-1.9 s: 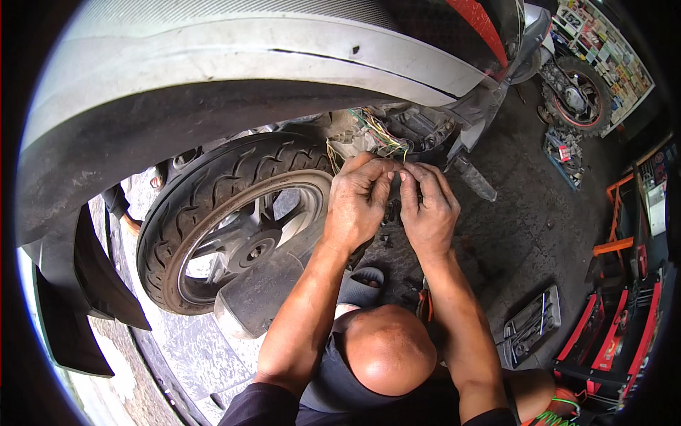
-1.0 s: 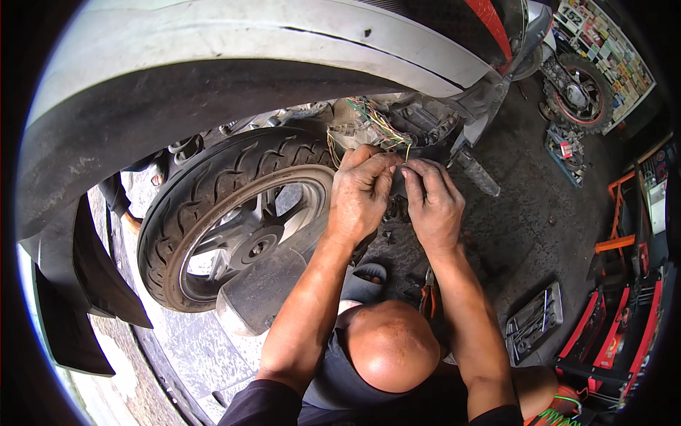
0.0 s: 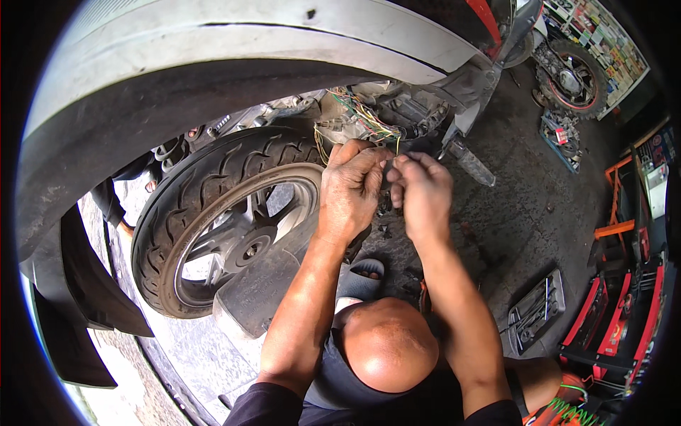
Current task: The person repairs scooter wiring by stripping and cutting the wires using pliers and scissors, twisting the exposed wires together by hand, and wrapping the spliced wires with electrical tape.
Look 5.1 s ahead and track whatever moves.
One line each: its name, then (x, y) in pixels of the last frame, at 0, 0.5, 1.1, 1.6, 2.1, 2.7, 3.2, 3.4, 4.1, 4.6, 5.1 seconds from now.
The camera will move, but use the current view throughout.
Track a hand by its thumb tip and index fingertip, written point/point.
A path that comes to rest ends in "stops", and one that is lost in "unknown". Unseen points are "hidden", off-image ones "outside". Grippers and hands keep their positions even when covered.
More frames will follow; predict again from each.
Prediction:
orange-handled pliers: (424, 294) (424, 294) (424, 294) (424, 294) (433, 281) (445, 189) (442, 192) (434, 213) (433, 268) (434, 213) (426, 191)
thin colored scooter wires: (396, 150) (394, 151) (395, 150) (382, 147) (394, 148) (396, 149) (397, 147) (401, 151) (393, 143) (390, 151) (385, 149)
left hand: (381, 166)/(388, 155) (380, 162)/(386, 153) (381, 163)/(386, 154) (368, 153)/(369, 153) (384, 161)/(381, 154) (390, 162)/(391, 155) (390, 162)/(391, 156) (395, 163)/(397, 157) (395, 154)/(383, 156) (385, 163)/(379, 171) (378, 160)/(382, 170)
right hand: (401, 160)/(397, 163) (400, 163)/(405, 151) (397, 160)/(403, 152) (435, 230)/(434, 236) (424, 289)/(428, 284) (474, 223)/(471, 197) (464, 224)/(463, 216) (466, 251)/(455, 241) (438, 286)/(439, 284) (442, 251)/(430, 232) (442, 223)/(430, 211)

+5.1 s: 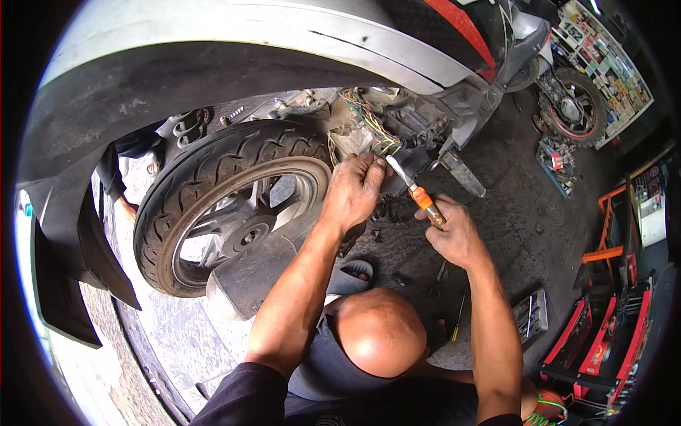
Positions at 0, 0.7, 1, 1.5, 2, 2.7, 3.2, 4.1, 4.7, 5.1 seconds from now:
orange-handled pliers: (420, 196) (480, 257) (464, 326) (464, 338) stops
roll of black electrical tape: hidden hidden hidden hidden hidden hidden (470, 78) (537, 110) (508, 199) (472, 220)
thin colored scooter wires: (387, 153) (382, 151) (354, 140) (378, 147) (381, 136) stops
left hand: (380, 163)/(382, 173) (351, 147)/(356, 150) (328, 141)/(333, 138) (350, 159)/(342, 168) (314, 156)/(310, 151) (448, 222)/(442, 221) (481, 208)/(460, 198) (493, 181)/(482, 180) (500, 218)/(503, 210) (481, 225)/(465, 228)
right hand: (433, 227)/(422, 216) (490, 283)/(484, 281) (455, 334)/(458, 335) (448, 348)/(451, 349) (436, 347)/(437, 348) (430, 319)/(429, 322) (468, 78)/(468, 75) (529, 123)/(538, 108) (498, 227)/(518, 173) (468, 241)/(478, 196)

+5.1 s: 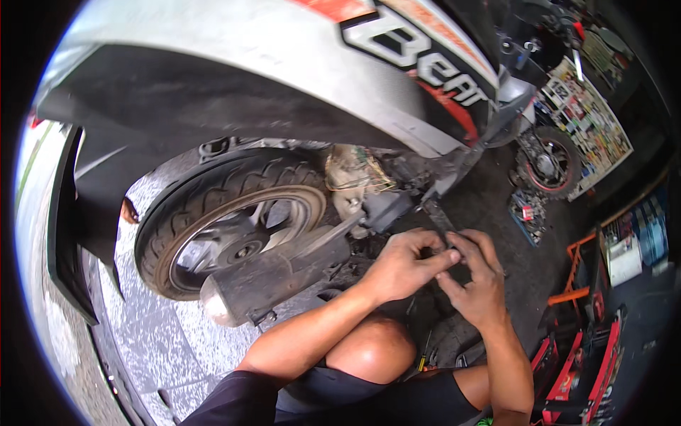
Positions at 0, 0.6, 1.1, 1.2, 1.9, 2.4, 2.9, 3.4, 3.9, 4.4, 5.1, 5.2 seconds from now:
roll of black electrical tape: (447, 253) (448, 263) (453, 265) (452, 263) (443, 247) (441, 246) (440, 241) (420, 239) (388, 230) (398, 216) (386, 207) (387, 209)
left hand: (454, 258)/(441, 260) (443, 263)/(440, 272) (445, 273)/(444, 273) (443, 270)/(444, 270) (446, 269)/(445, 259) (445, 268)/(447, 255) (444, 265)/(446, 250) (436, 240)/(430, 235) (383, 228)/(383, 222) (368, 201)/(364, 189) (374, 218)/(375, 192) (375, 219)/(378, 196)
right hand: (443, 270)/(454, 234) (452, 269)/(452, 249) (460, 269)/(461, 252) (460, 267)/(460, 252) (455, 263)/(465, 254) (455, 261)/(464, 252) (454, 257)/(461, 251) (453, 253)/(461, 245) (390, 242)/(396, 232) (406, 218)/(400, 211) (393, 204)/(387, 204) (391, 204)/(386, 205)

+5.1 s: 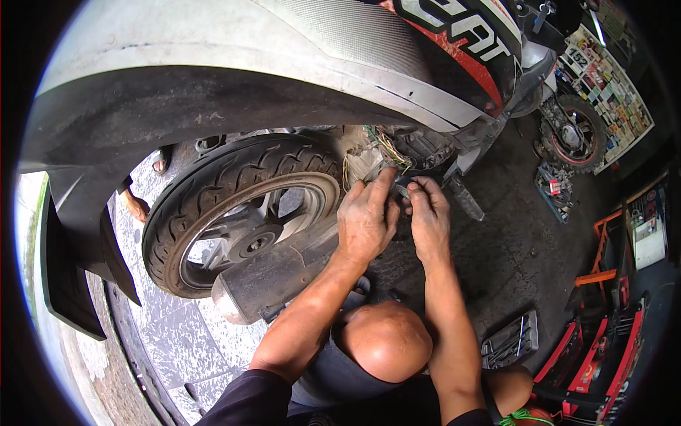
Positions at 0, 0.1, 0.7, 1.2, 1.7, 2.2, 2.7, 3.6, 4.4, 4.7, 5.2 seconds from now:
roll of black electrical tape: (403, 189) (404, 190) (403, 198) (390, 176) (405, 192) (401, 189) (387, 176) (393, 175) (386, 198) (382, 184) (381, 176)
left hand: (390, 201)/(389, 172) (391, 202)/(392, 177) (399, 196)/(394, 196) (400, 202)/(394, 205) (393, 187)/(393, 178) (396, 184)/(385, 183) (397, 197)/(391, 196) (393, 195)/(392, 196) (382, 197)/(371, 175) (383, 196)/(360, 173) (379, 192)/(343, 151)
right hand: (411, 185)/(404, 185) (409, 185)/(404, 186) (404, 190)/(401, 179) (397, 183)/(393, 181) (406, 193)/(405, 193) (405, 189)/(402, 182) (398, 183)/(399, 177) (402, 184)/(402, 180) (403, 193)/(397, 184) (398, 183)/(395, 176) (390, 189)/(403, 172)

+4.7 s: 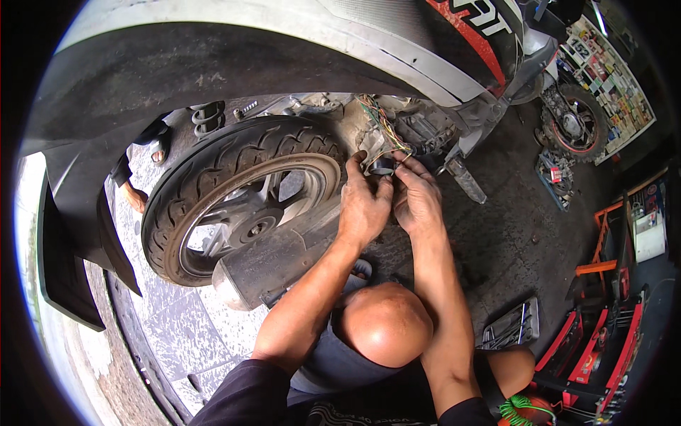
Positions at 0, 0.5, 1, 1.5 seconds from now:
roll of black electrical tape: (383, 166) (383, 157) (400, 187) (402, 175)
left hand: (385, 178)/(361, 155) (381, 173)/(344, 133) (387, 172)/(390, 159) (402, 168)/(396, 165)
right hand: (399, 165)/(396, 158) (391, 170)/(404, 154) (406, 171)/(400, 175) (410, 177)/(407, 171)

